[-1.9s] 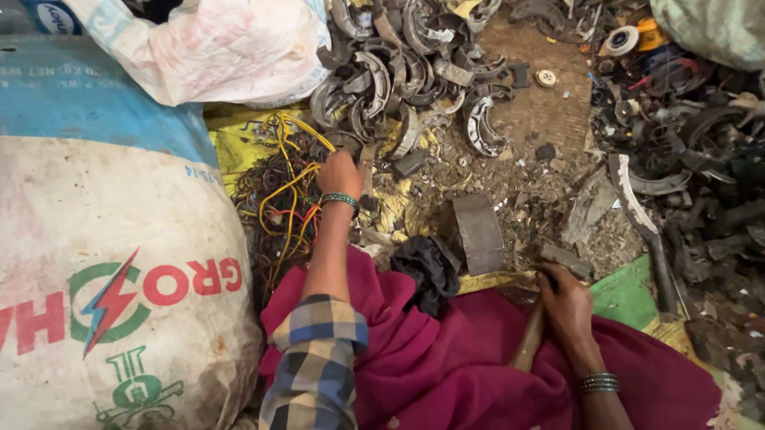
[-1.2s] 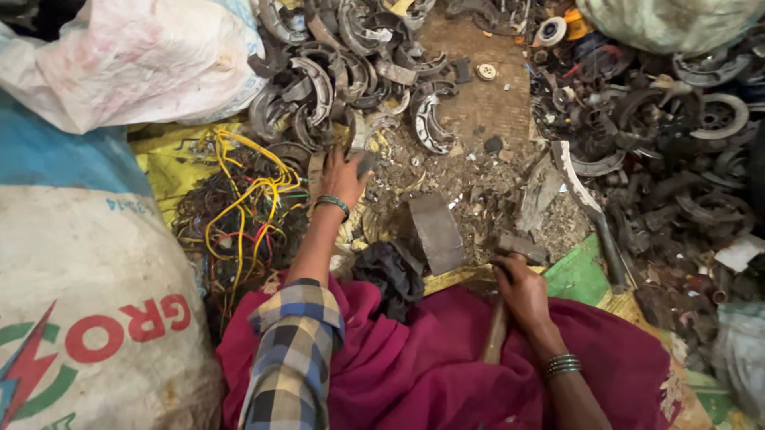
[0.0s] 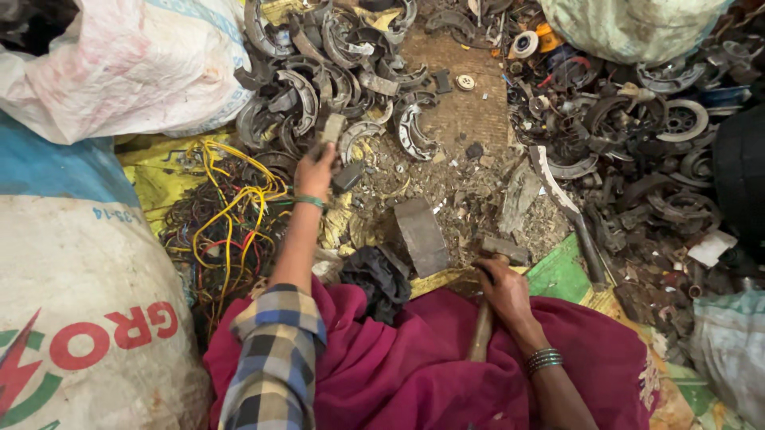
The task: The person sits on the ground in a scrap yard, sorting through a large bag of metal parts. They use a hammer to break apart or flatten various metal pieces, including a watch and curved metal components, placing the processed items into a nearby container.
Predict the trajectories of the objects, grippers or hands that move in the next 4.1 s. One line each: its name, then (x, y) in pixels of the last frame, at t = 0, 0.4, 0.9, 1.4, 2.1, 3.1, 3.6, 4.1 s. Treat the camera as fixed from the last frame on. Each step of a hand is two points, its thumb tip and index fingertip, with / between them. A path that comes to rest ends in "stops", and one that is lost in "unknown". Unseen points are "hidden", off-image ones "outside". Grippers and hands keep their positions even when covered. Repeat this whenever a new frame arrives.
grey metal anvil block: (420, 236) (420, 236) (420, 236) (417, 219) (431, 219) stops
curved metal brake shoe: (331, 131) (356, 134) (334, 253) (322, 242) stops
left hand: (334, 141)/(335, 142) (311, 137)/(331, 149) (340, 216)/(322, 218) (366, 228)/(356, 223) (400, 250)/(399, 250) (398, 252)/(398, 254) (408, 261)/(410, 255) (411, 257)/(413, 253)
right hand: (479, 273)/(477, 261) (479, 273)/(478, 261) (443, 257)/(454, 231) (409, 234)/(416, 203) (435, 208)/(437, 180) (431, 224)/(438, 193) (430, 226)/(443, 196) (431, 232)/(442, 200)

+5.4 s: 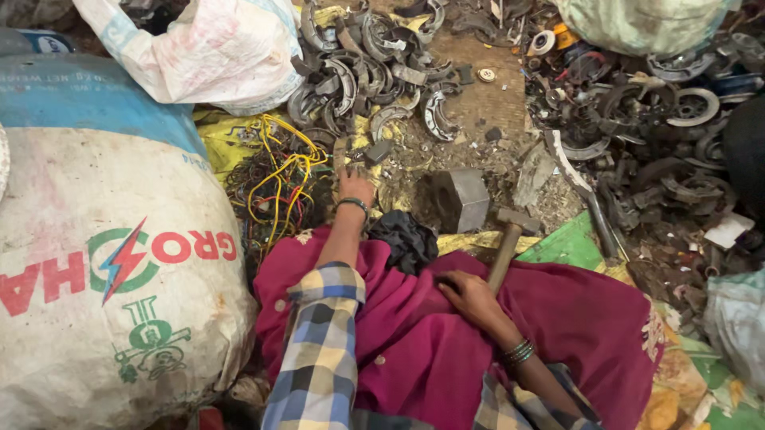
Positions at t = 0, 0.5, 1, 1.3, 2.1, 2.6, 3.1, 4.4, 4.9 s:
black cloth rag: (404, 240) (404, 240) (404, 240) (404, 240) (435, 220) (443, 253) (441, 265) (448, 213) (448, 213)
curved metal brake shoe: hidden (384, 189) (470, 236) (488, 222) (481, 234) (475, 252) (465, 259) (454, 196) (455, 196)
left hand: (369, 188)/(368, 186) (381, 190)/(373, 175) (458, 238)/(455, 221) (425, 235)/(422, 200) (420, 233)/(429, 194) (436, 259)/(453, 230) (445, 270)/(455, 239) (444, 215)/(439, 191) (444, 218)/(438, 195)
right hand: (441, 287)/(440, 277) (447, 281)/(445, 267) (491, 261)/(479, 249) (509, 254)/(504, 245) (493, 257)/(491, 240) (477, 265)/(479, 246) (470, 272)/(471, 251) (503, 263)/(494, 263) (519, 251)/(506, 252)

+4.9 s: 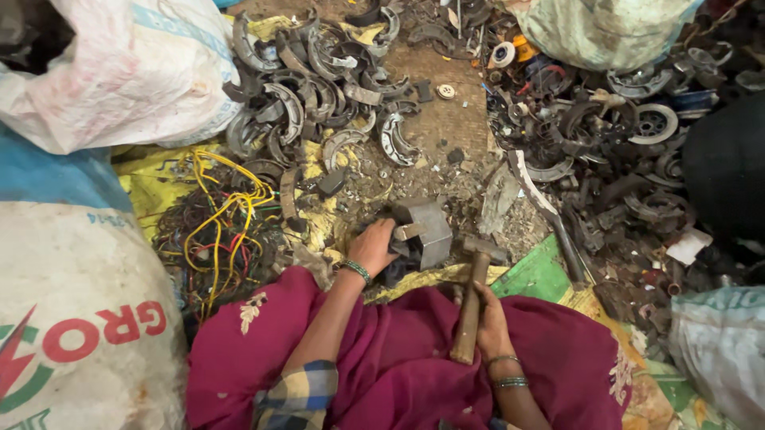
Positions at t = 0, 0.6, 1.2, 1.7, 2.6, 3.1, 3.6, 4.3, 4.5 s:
wooden-handled hammer: (475, 290) (472, 290) (479, 291) (470, 292) (447, 267) (634, 312) (527, 242) (479, 259) (628, 235)
black cloth rag: (400, 253) (398, 255) (394, 260) (397, 260) (392, 255) (389, 260) stops
left hand: (399, 253)/(391, 229) (397, 255)/(388, 231) (399, 256)/(390, 230) (397, 257)/(388, 230) (393, 234)/(394, 230) stops
right hand: (478, 282)/(465, 283) (463, 290)/(464, 295) (480, 288)/(476, 289) (459, 296)/(461, 297) (441, 293)/(464, 270) (643, 311)/(659, 279) (515, 268)/(522, 265) (476, 277)/(489, 268) (575, 268)/(575, 272)

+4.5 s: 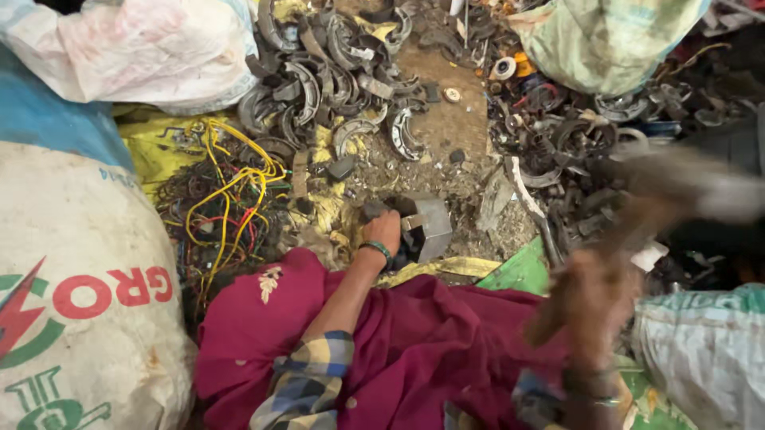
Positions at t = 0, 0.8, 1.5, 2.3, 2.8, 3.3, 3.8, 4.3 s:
wooden-handled hammer: (633, 227) (607, 219) (575, 233) (489, 240) (611, 260) (624, 252) (644, 257) (568, 223)
left hand: (393, 223)/(394, 222) (393, 224)/(394, 224) (381, 221)/(383, 221) (385, 226)/(388, 223) (385, 233)/(386, 229) (381, 234)/(380, 226) (382, 235)/(381, 224) (379, 229)/(380, 220)
right hand: (576, 259)/(573, 263) (558, 257)/(556, 254) (545, 260)/(548, 268) (476, 262)/(484, 264) (518, 270)/(525, 256) (577, 280)/(583, 269) (584, 264)/(610, 242) (539, 251)/(541, 252)

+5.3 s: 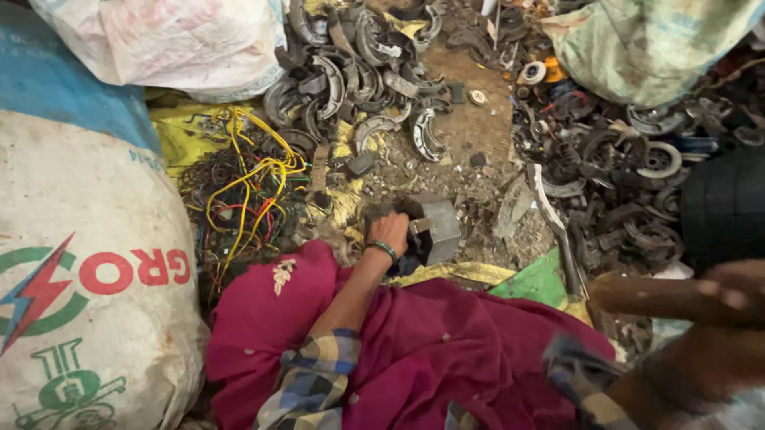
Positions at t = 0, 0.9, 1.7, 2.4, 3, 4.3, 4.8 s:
wooden-handled hammer: (693, 301) (662, 302) (607, 273) (658, 271) (492, 252) (471, 280) (467, 252)
black cloth rag: (414, 248) (413, 247) (413, 248) (411, 245) (409, 248) (394, 251) (397, 250)
left hand: (399, 234)/(401, 226) (398, 235)/(400, 226) (399, 238)/(399, 229) (397, 235)/(397, 229) (397, 230)/(398, 227) (389, 226)/(389, 218) (386, 213)/(387, 214)
right hand: (698, 313)/(688, 285) (665, 314)/(663, 284) (587, 278)/(589, 252) (626, 292)/(641, 272) (497, 268)/(498, 271) (469, 276)/(486, 271) (440, 221)/(445, 208)

